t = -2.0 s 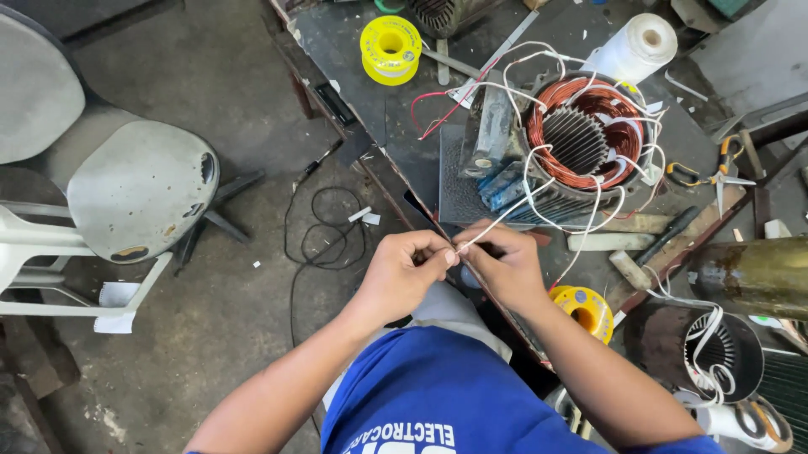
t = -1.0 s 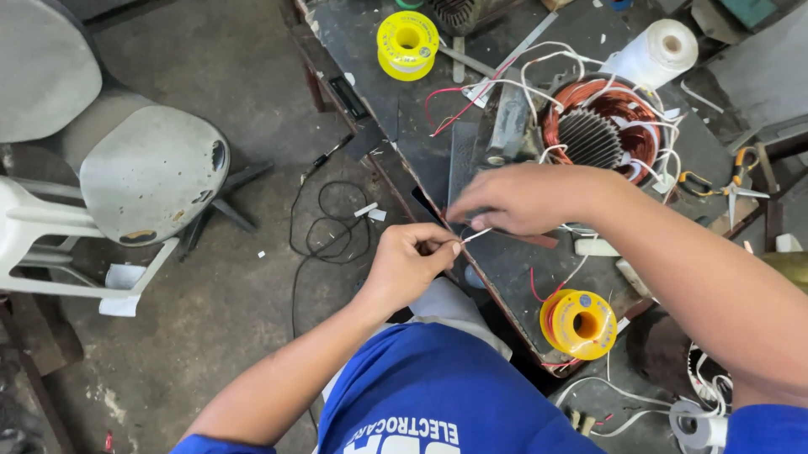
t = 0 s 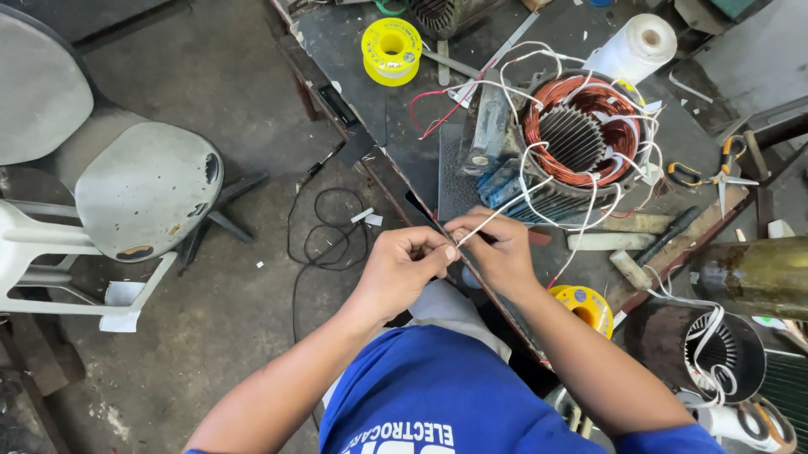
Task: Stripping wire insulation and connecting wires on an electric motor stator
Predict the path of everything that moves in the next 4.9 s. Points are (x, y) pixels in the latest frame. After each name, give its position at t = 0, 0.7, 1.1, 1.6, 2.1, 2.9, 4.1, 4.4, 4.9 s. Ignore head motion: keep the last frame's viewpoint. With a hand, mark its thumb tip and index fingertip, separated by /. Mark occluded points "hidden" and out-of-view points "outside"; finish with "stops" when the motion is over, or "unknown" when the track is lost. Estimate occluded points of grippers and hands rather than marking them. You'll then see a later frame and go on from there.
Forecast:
white sleeved stator lead wire: (502, 211) (467, 226) (499, 211) (499, 210) (504, 206) (459, 230) (471, 227) (509, 201) (500, 209)
short red wire: hidden (351, 257) (352, 256) (354, 254) (351, 252) (347, 248) (347, 242) stops
left hand: (449, 249)/(459, 251) (443, 246)/(451, 243) (442, 238)/(450, 236) (442, 241)/(452, 243) (446, 245)/(457, 247) (437, 241)/(445, 242) (441, 246)/(447, 248) (437, 237)/(444, 237) (443, 243)/(450, 245)
right hand: (451, 232)/(448, 227) (446, 225)/(445, 232) (481, 248)/(471, 256) (464, 255)/(454, 245) (456, 230)/(452, 222) (447, 221)/(457, 224) (447, 226)/(448, 233) (465, 251)/(468, 252) (449, 221)/(450, 207)

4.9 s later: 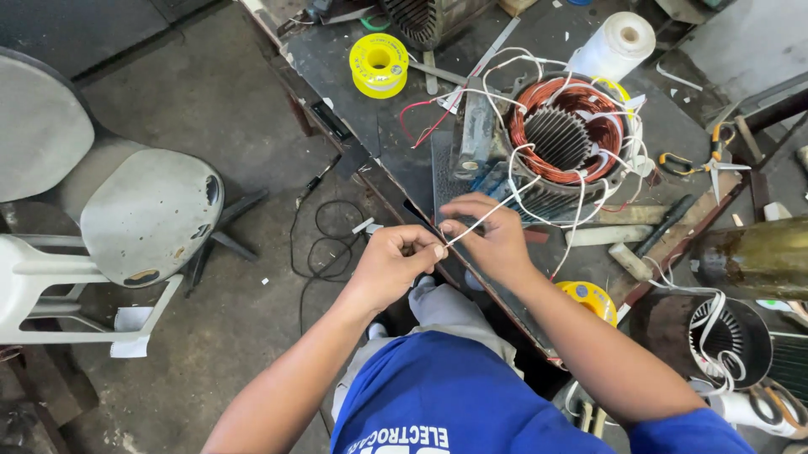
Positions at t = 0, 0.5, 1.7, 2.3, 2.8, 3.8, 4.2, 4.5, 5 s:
white sleeved stator lead wire: (492, 211) (459, 233) (490, 206) (453, 227) (478, 199) (520, 182) (523, 180) (485, 204) (486, 208)
short red wire: (351, 251) (354, 249) hidden (333, 253) (347, 245) (344, 266) (343, 275) (401, 250) (382, 323)
left hand: (439, 248)/(446, 250) (437, 244)/(445, 244) (441, 248)/(448, 246) (432, 237)/(433, 238) (426, 230)/(432, 232) (434, 239)/(433, 232) (432, 234)/(431, 240) (428, 238)/(434, 239) (435, 244)/(443, 248)
right hand: (444, 225)/(443, 212) (453, 222)/(445, 229) (439, 223)/(440, 212) (444, 223)/(436, 228) (454, 240)/(452, 244) (442, 233)/(441, 224) (439, 232)/(443, 233) (469, 241)/(466, 230) (441, 233)/(433, 233)

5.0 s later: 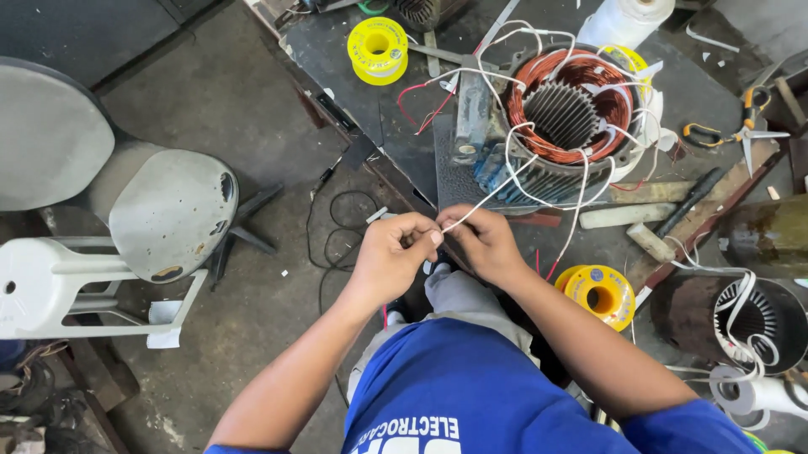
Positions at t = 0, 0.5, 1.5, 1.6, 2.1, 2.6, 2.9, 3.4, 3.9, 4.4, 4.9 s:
white sleeved stator lead wire: (490, 195) (493, 198) (444, 226) (446, 237) (501, 198) (504, 209) (512, 201) (503, 195) (497, 198) stops
short red wire: (385, 315) (415, 246) hidden hidden (399, 284) (426, 301) (445, 298) (438, 285) (435, 289) (429, 293) (435, 306)
wire stripper pliers: (600, 408) (600, 408) (600, 408) (600, 408) (600, 408) (601, 451) (612, 440) (618, 446) outside outside (663, 264)
left hand: (437, 235)/(445, 238) (435, 234)/(443, 236) (435, 237)/(440, 239) (439, 237)/(445, 238) (447, 241)/(450, 242) (459, 264)/(467, 262) (476, 260)/(480, 260) (469, 249)/(469, 254) (467, 249)/(474, 254) (470, 249)/(466, 255) (470, 250)/(474, 256)
right hand: (444, 223)/(437, 222) (450, 211)/(446, 181) (434, 217)/(440, 215) (429, 223)/(437, 219) (796, 272)/(782, 269) outside/(624, 444) outside/(609, 419) (578, 437)/outside outside outside (728, 352)/(733, 299)

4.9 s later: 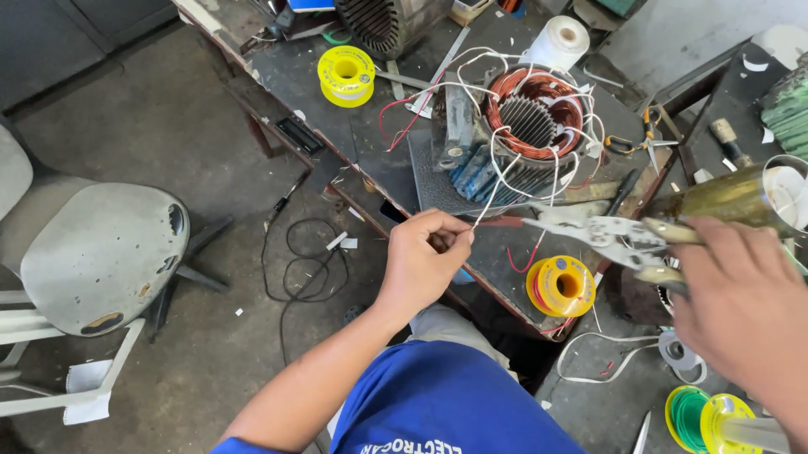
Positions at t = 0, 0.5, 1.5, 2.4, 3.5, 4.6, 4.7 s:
short red wire: (440, 295) (448, 307) (482, 265) (473, 261) (364, 253) (371, 251) (371, 251)
wire stripper pliers: (619, 238) (545, 235) (538, 246) (578, 269) (558, 275) stops
left hand: (469, 237)/(474, 241) (469, 248)/(486, 245) (476, 275)/(484, 266) (470, 268)/(481, 266) (459, 241)/(459, 242) (464, 241)/(465, 245) (465, 243)/(466, 245)
right hand: (682, 297)/(679, 253) (605, 284)/(610, 240) (599, 262)/(599, 250) (593, 304)/(620, 322) (583, 302)/(637, 308) (586, 307)/(643, 323) (587, 306)/(644, 319)

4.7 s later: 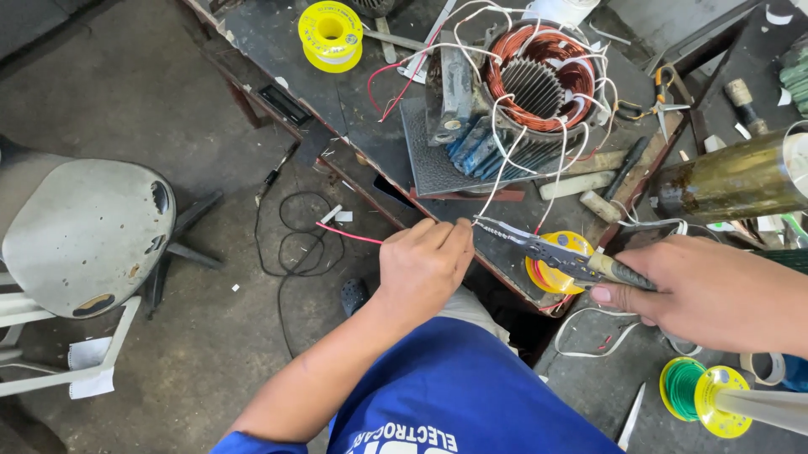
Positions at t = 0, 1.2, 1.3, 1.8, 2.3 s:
short red wire: (362, 237) (363, 236) (364, 236) (366, 235) (435, 235)
wire stripper pliers: (564, 261) (571, 252) (572, 254) (568, 260) (484, 255)
right hand: (593, 292)/(653, 306) (603, 286)/(659, 300) (604, 286)/(660, 300) (596, 290)/(651, 313) (480, 276)/(484, 276)

